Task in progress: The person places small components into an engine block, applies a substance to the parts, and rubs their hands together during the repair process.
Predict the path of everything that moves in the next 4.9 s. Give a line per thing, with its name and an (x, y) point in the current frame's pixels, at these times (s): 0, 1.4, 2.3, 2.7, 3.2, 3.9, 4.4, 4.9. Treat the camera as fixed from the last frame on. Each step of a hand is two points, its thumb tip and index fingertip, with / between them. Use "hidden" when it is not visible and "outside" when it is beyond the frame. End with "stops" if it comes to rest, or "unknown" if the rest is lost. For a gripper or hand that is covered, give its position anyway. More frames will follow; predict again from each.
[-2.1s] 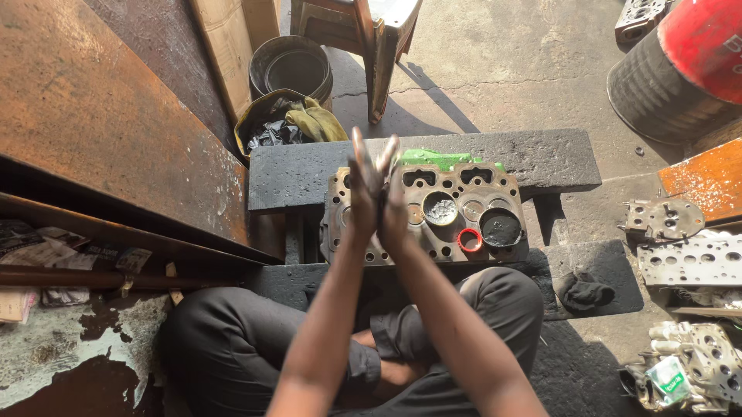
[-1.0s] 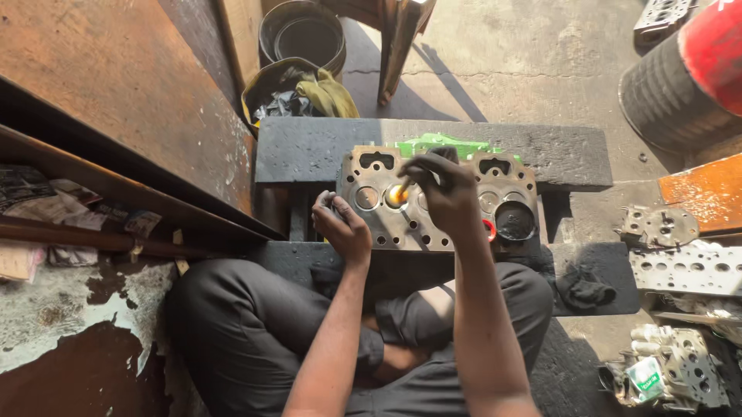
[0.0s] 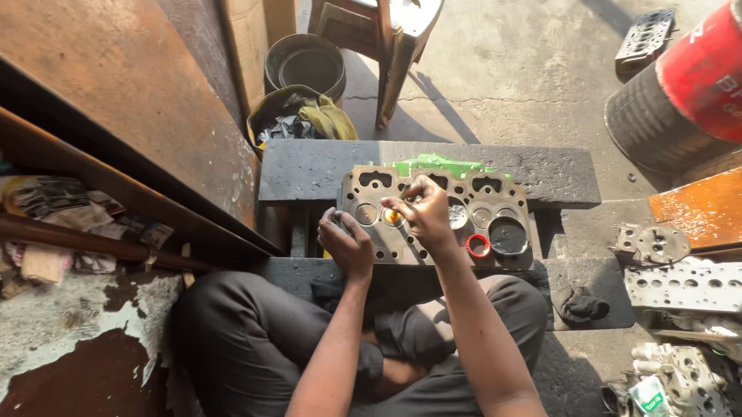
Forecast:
valve lapping stick with orange suction cup: (400, 206) (415, 204) (414, 202) (406, 208) (404, 208) (423, 203) (398, 204) (419, 219)
left hand: (347, 220)/(336, 214) (352, 221)/(341, 215) (349, 220)/(339, 212) (353, 220)/(342, 212) (352, 220)/(342, 213) (393, 180)/(413, 159) (407, 186)/(407, 156) (432, 262)/(407, 225)
right hand: (389, 204)/(404, 195) (420, 194)/(415, 182) (409, 187)/(403, 186) (400, 202)/(416, 188) (409, 194)/(403, 190) (434, 174)/(415, 160) (420, 182)/(396, 167) (451, 152)/(429, 144)

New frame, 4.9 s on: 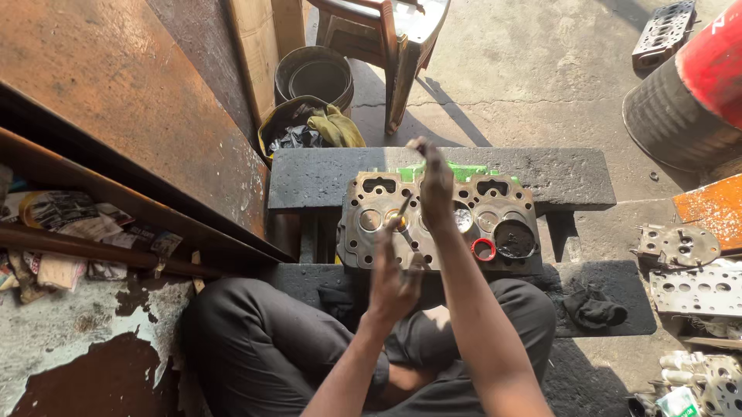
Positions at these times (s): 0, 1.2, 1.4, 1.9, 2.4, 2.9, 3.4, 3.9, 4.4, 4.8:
valve lapping stick with orange suction cup: (403, 208) (389, 194) (393, 193) (390, 197) (392, 199) (388, 191) (391, 193) (393, 191) (399, 185) (390, 199)
left hand: (417, 250)/(392, 214) (333, 214)/(323, 211) (332, 215)/(323, 213) (329, 216)/(320, 214) (332, 214)/(322, 211) (331, 212)/(322, 209) (331, 206)/(322, 203) (331, 211)/(323, 208) stops
right hand: (431, 140)/(411, 133) (398, 190)/(385, 176) (396, 186)/(389, 176) (385, 194)/(397, 190) (397, 194)/(390, 190) (399, 187)/(388, 177) (396, 176)/(390, 173) (395, 173)/(388, 173) (402, 173)/(401, 166) (388, 195)/(389, 181)

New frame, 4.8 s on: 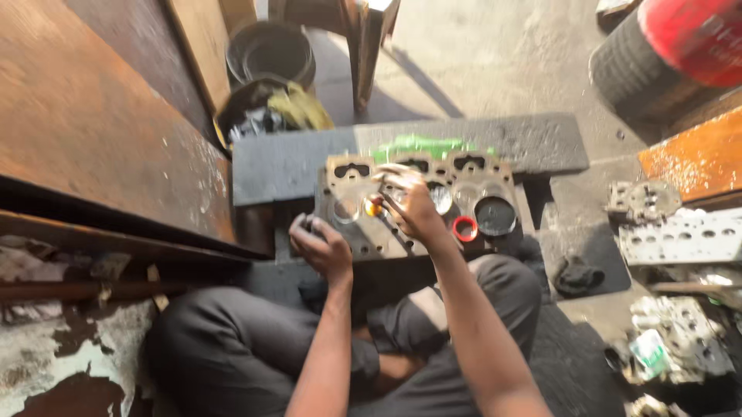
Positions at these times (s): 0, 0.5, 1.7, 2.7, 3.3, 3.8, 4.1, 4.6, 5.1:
valve lapping stick with orange suction cup: (379, 198) (412, 238) (571, 211) (571, 219) (564, 211) (562, 212) (563, 209) (559, 217) (553, 232)
small round tin of light grey paste: (438, 198) (438, 198) (474, 162) (473, 168) stops
round tin of black paste: (495, 215) (495, 215) (495, 215) (501, 204) (500, 193) stops
red plastic cap: (464, 228) (464, 228) (464, 228) (464, 228) (464, 228) (479, 215) (487, 224) stops
dark wiping rag: (312, 290) (312, 290) (312, 290) (312, 290) (312, 290) (312, 290) (312, 290) (324, 281) (398, 216)
left hand: (315, 214)/(304, 209) (316, 217)/(308, 213) (459, 189)/(463, 135) (494, 234)/(521, 171) (467, 245)/(464, 184) (479, 235)/(480, 181) (474, 231)/(461, 185) (349, 289)/(342, 283) (407, 214)/(400, 204)
right hand: (376, 193)/(377, 178) (413, 227)/(418, 208) (611, 183)/(595, 168) (613, 189)/(599, 175) (598, 187)/(584, 173) (595, 186)/(579, 174) (596, 184)/(583, 170) (593, 187)/(577, 175) (590, 201)/(574, 191)

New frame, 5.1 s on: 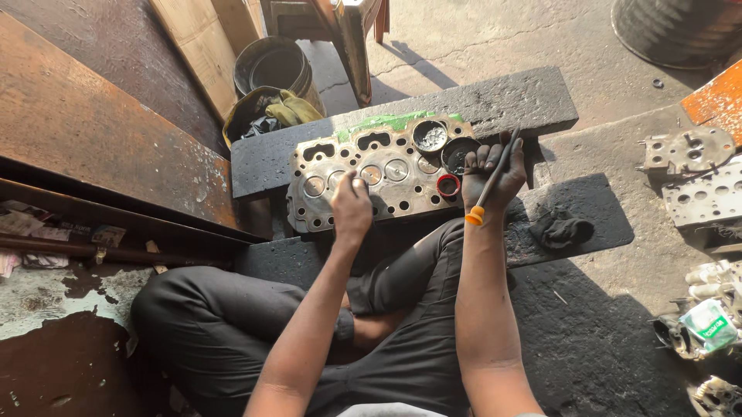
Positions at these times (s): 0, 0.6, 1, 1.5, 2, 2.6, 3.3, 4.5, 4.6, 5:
valve lapping stick with orange suction cup: (495, 176) (493, 182) (481, 183) (476, 180) (479, 183) (410, 158) (365, 161) (360, 159) (366, 151) (366, 167)
dark wiping rag: (357, 185) (367, 187) (369, 182) (358, 177) (362, 191) (361, 215) (376, 259) (395, 285) (398, 282) (402, 292)
left hand: (359, 181)/(357, 174) (409, 196)/(384, 169) (411, 198)/(386, 170) (411, 198)/(394, 163) (416, 199)/(391, 167) (405, 223)/(386, 195) (369, 265)/(367, 259) (386, 270)/(372, 263) (396, 274)/(380, 265) (404, 277)/(379, 276)
right hand: (524, 140)/(505, 132) (519, 145)/(501, 139) (505, 147)/(485, 140) (501, 143)/(481, 139) (500, 141)/(481, 139) (452, 130)/(444, 129) (375, 124)/(381, 152) (365, 137)/(362, 128) (373, 125)/(367, 118) (358, 146)/(370, 141)

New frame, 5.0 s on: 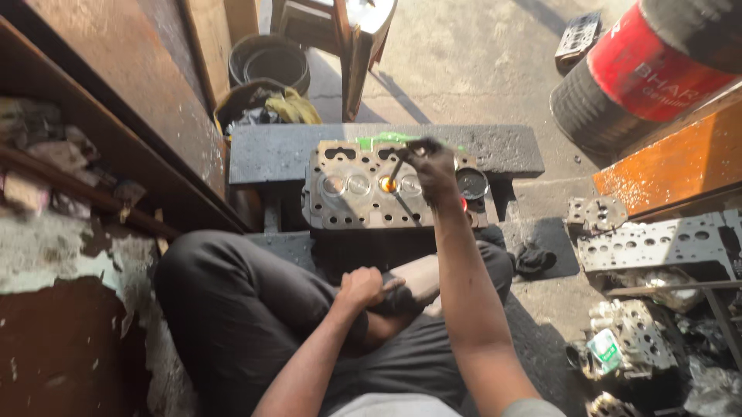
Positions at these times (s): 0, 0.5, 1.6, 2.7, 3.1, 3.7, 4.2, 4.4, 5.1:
valve lapping stick with orange suction cup: (397, 168) (396, 164) (402, 159) (393, 158) (403, 156) (396, 158) (390, 157) (400, 150) (379, 159)
left hand: (404, 279)/(373, 278) (397, 267)/(372, 267) (390, 264)/(372, 265) (398, 112)/(394, 94) (408, 132)/(408, 111) (425, 167)/(396, 128) (382, 117)/(380, 103) (391, 153)/(393, 122) (368, 100)/(370, 92)
right hand: (396, 147)/(404, 145) (400, 148)/(397, 143) (411, 141)/(402, 138) (424, 133)/(415, 125) (436, 122)/(437, 112) (437, 117)/(426, 118) (401, 132)/(418, 122) (403, 117)/(426, 110) (406, 151)/(401, 141)

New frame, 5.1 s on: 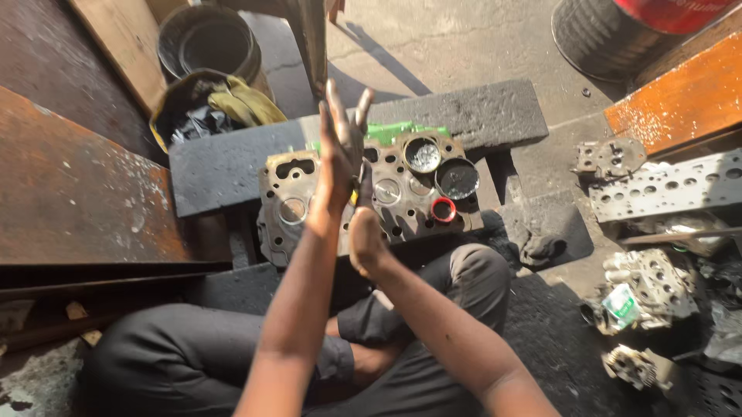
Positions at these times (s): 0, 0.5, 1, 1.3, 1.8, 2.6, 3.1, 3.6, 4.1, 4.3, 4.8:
valve lapping stick with orange suction cup: (358, 180) (381, 171) (378, 175) (384, 171) (385, 180) (375, 173) (379, 174) (375, 179) (374, 177) stops
left hand: (325, 125)/(333, 98) (295, 208)/(286, 181) (340, 170)/(338, 141) (373, 167)/(371, 131) (392, 185)/(374, 148) (373, 229)/(363, 213) (446, 232)/(451, 191) (447, 237)/(454, 198) (445, 235)/(453, 198) (445, 234)/(453, 196) (381, 245)/(371, 213)
right hand: (392, 161)/(386, 142) (396, 114)/(365, 134) (401, 117)/(385, 119) (377, 150)/(396, 124) (416, 112)/(403, 105) (380, 181)/(388, 165) (369, 183)/(384, 147) (367, 181)/(381, 147) (368, 182)/(375, 153) (364, 179)/(373, 153) (374, 183)/(373, 138)

